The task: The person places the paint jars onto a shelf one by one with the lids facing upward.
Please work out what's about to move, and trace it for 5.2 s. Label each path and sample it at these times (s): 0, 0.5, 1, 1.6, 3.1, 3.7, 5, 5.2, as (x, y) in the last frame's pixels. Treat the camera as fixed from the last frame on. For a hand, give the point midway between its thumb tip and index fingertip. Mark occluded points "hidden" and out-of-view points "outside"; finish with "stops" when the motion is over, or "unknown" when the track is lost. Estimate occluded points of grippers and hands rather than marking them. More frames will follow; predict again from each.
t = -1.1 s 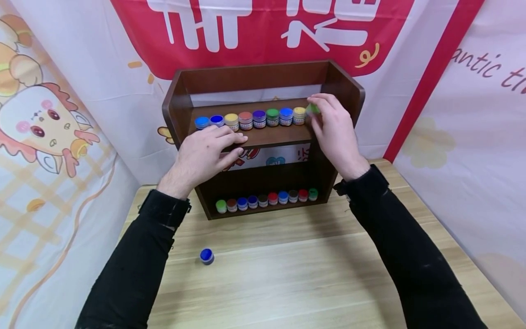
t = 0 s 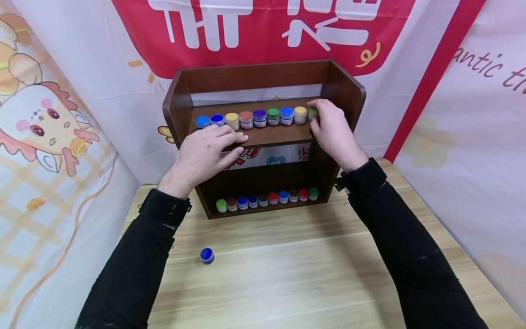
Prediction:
paint jar with dark blue lid: (207, 256) (207, 256) (207, 256) (207, 256) (207, 256) (208, 258) (250, 251) (254, 252)
right hand: (305, 111) (301, 110) (282, 131) (254, 175) (207, 256) (203, 259) (246, 253) (248, 254)

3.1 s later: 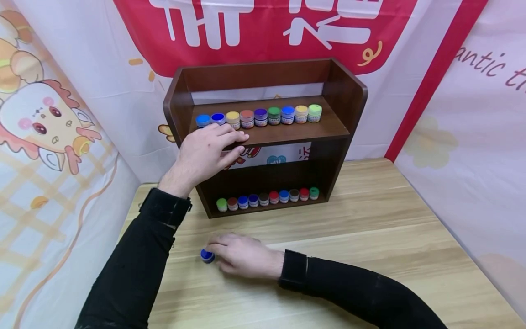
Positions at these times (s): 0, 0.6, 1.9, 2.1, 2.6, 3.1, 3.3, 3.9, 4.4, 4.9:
paint jar with dark blue lid: (207, 255) (209, 256) (251, 249) (254, 250) (253, 248) (253, 247) (254, 249) (258, 234) (269, 196) hidden
right hand: (208, 254) (204, 257) (246, 251) (249, 252) (243, 243) (247, 245) (249, 247) (253, 236) (263, 198) unknown

